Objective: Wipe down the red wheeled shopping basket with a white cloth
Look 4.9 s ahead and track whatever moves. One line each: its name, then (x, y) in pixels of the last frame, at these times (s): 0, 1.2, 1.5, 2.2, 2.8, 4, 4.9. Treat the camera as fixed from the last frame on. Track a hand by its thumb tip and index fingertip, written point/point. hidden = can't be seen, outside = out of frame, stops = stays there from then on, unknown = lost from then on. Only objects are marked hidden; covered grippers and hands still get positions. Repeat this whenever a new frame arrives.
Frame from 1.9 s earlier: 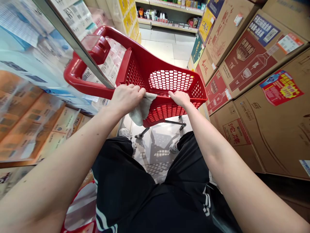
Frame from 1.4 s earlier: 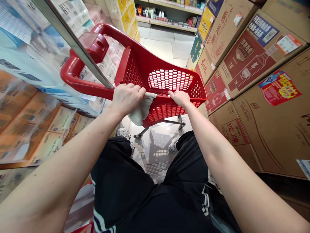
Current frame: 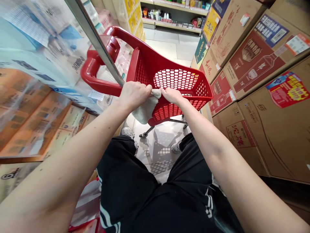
red wheeled shopping basket: hidden (163, 82) (163, 82) (166, 81) (168, 81) (170, 78) (175, 76)
white cloth: (146, 106) (146, 108) (148, 108) (151, 106) (143, 101) hidden (146, 95)
left hand: (152, 93)/(147, 94) (147, 95)/(153, 95) (148, 95)/(153, 97) (153, 95)/(162, 92) (132, 102)/(146, 95) unknown

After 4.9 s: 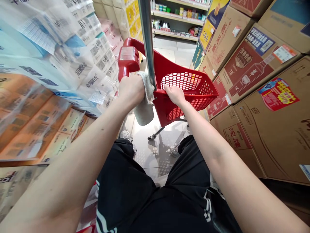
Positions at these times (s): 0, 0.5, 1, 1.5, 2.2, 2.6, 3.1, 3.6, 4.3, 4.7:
white cloth: (145, 99) (151, 96) (146, 97) (141, 98) (141, 97) (138, 103) (136, 101) (141, 96) (143, 102) (143, 105)
left hand: (145, 81)/(142, 86) (149, 93)/(152, 92) unknown

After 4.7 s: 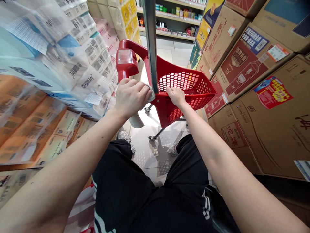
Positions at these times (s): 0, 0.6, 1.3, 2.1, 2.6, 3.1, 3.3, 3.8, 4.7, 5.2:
red wheeled shopping basket: (170, 82) (172, 82) (176, 81) (174, 79) (173, 79) (173, 80) (174, 80) (174, 80) (176, 77) (176, 76)
white cloth: (140, 106) (138, 104) (149, 106) (155, 98) (144, 101) (151, 103) (151, 106) (147, 105) (165, 105) (165, 105)
left hand: (151, 95)/(150, 96) (148, 88)/(140, 96) (165, 94)/(156, 97) (159, 88)/(157, 93) (140, 79)/(145, 87) (154, 96)/(157, 91) (155, 88)/(154, 93) (151, 81)/(145, 93) (170, 82)/(167, 92) (172, 93)/(168, 94)
right hand: (166, 85)/(168, 97) (166, 86)/(169, 97) (176, 85)/(175, 95) (168, 80)/(168, 92) (168, 81)/(167, 92) (173, 82)/(172, 94) (174, 83)/(172, 94) (170, 83)/(168, 94) (187, 77)/(174, 88) (175, 79)/(178, 90)

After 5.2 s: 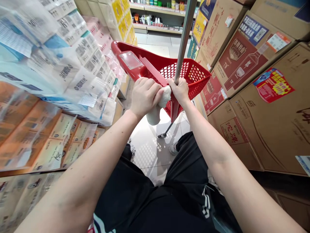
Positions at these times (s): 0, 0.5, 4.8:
white cloth: (157, 105) (150, 104) (136, 98)
left hand: (163, 91)/(161, 93) (146, 84)/(150, 90) (146, 75)/(146, 76)

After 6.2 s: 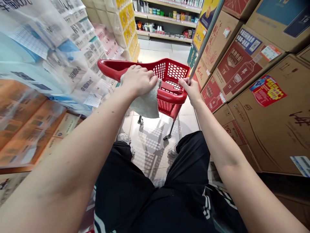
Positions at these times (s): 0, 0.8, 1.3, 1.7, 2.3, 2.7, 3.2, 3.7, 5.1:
red wheeled shopping basket: (160, 83) (165, 80) (160, 81) (162, 80) (166, 80) (167, 80) (167, 80) (165, 80) (158, 80)
white cloth: (145, 98) (152, 96) (154, 97) (150, 95) (153, 93) (157, 92) (157, 94) (159, 93) (154, 97)
left hand: (158, 77)/(157, 80) (164, 79)/(167, 76) (165, 86)/(167, 73) (161, 72)/(160, 75) (167, 72)/(160, 76) (163, 71)/(159, 76) (166, 69)/(164, 76) (166, 69)/(159, 79) (154, 72)/(150, 81)
right hand: (179, 77)/(180, 83) (184, 72)/(182, 66) (167, 75)/(172, 84) (167, 78)/(171, 87) (176, 80)/(180, 88) (179, 80)/(181, 88) (181, 81)/(183, 89) (184, 81)/(187, 90) (182, 81)/(186, 89)

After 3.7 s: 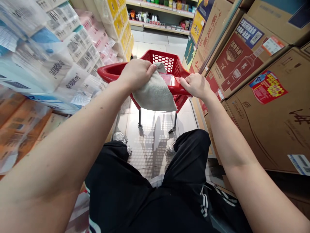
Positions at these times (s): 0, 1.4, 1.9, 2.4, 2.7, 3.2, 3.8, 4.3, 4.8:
red wheeled shopping basket: (160, 76) (152, 76) (152, 78) (152, 78) (153, 78) (153, 77) (157, 78) stops
white cloth: (154, 91) (147, 96) (142, 97) (131, 102) (137, 103) (145, 97) (144, 99) (149, 96) hidden
left hand: (160, 64)/(153, 75) (147, 67)/(142, 78) (134, 79)/(140, 76) (128, 81)/(130, 83) (140, 75)/(135, 87) (141, 72)/(140, 82) (153, 73)/(151, 79) (147, 82)/(149, 86) unknown
right hand: (180, 78)/(184, 88) (178, 77)/(183, 87) (179, 77)/(184, 86) (181, 76)/(184, 85) (181, 75)/(185, 85) (166, 63)/(171, 79) (169, 64)/(175, 79) (174, 65)/(178, 79) (174, 64)/(178, 77)

